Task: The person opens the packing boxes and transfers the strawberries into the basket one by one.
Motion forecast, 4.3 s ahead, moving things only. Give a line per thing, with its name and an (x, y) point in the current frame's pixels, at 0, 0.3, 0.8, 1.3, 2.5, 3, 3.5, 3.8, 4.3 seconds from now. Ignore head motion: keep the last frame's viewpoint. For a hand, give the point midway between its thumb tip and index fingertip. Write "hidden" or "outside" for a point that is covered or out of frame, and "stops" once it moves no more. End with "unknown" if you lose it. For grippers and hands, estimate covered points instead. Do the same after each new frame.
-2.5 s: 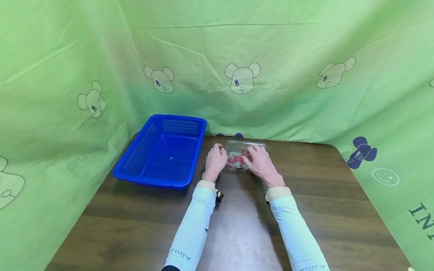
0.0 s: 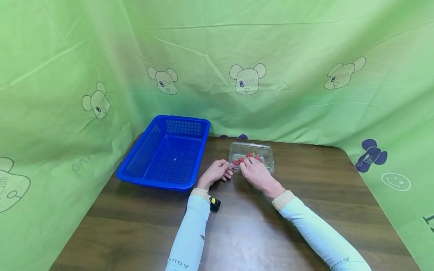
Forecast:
left hand: (235, 168) (234, 168) (234, 168) (234, 169) (234, 170) (232, 170) (232, 179) (204, 164) (142, 144)
right hand: (250, 168) (249, 168) (248, 167) (248, 166) (250, 149) (254, 135) (251, 139) (249, 154) (243, 164)

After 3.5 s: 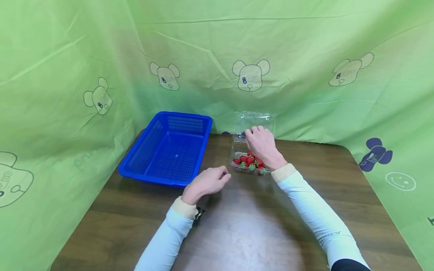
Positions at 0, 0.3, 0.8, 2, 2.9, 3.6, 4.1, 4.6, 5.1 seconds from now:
red strawberry: hidden hidden (242, 159) (234, 164) (225, 143) (192, 138) (179, 148) hidden hidden
left hand: (234, 177) (206, 162) (144, 141) (135, 153) stops
right hand: (253, 137) (251, 152) (245, 161) (238, 169) (227, 145) (194, 141) (182, 151) (186, 156) (186, 151)

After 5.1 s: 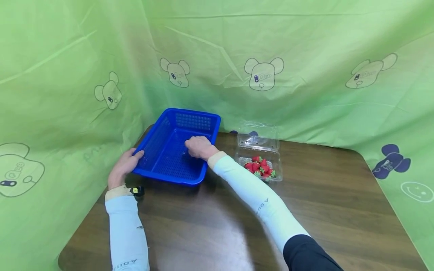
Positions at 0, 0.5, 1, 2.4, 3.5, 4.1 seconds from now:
red strawberry: hidden hidden hidden hidden (262, 165) (253, 150)
right hand: (193, 150) (193, 145) (217, 148) (268, 173) (269, 167) (259, 153)

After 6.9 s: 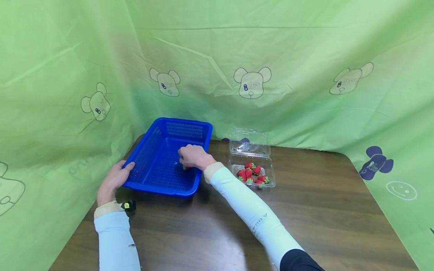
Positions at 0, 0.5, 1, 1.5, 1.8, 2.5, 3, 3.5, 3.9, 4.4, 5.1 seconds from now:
red strawberry: hidden hidden hidden hidden hidden (255, 176) (255, 176) (253, 174) (250, 164) (229, 156) (203, 151)
right hand: (186, 159) (192, 148) (219, 151) (246, 166) (252, 174) (259, 181) (257, 183) (258, 180) (253, 169) (234, 159) (208, 154)

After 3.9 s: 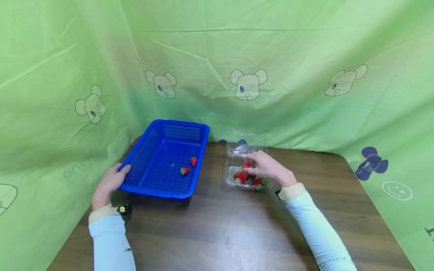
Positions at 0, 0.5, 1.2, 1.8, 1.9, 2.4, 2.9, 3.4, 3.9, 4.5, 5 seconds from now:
red strawberry: (247, 166) (226, 157) (200, 153) (174, 159) (171, 161) (167, 168) (169, 176) (171, 179) (178, 178) stops
right hand: (250, 170) (231, 160) (204, 155) (178, 162) (175, 164) (170, 171) (172, 179) (174, 178) (176, 170) (203, 162) (233, 161)

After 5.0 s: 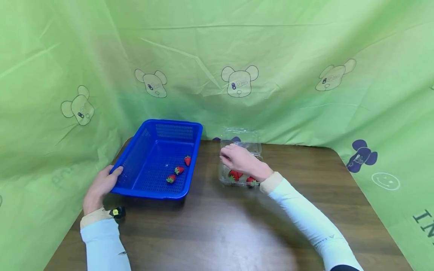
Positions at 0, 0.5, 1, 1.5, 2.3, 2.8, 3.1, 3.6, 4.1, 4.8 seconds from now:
red strawberry: hidden hidden hidden hidden (254, 177) (253, 176) (250, 171) (240, 166) (225, 159) (191, 153)
right hand: (227, 159) (242, 166) (255, 174) (253, 175) (261, 178) (260, 176) (257, 175) (245, 170) (229, 163) (194, 157)

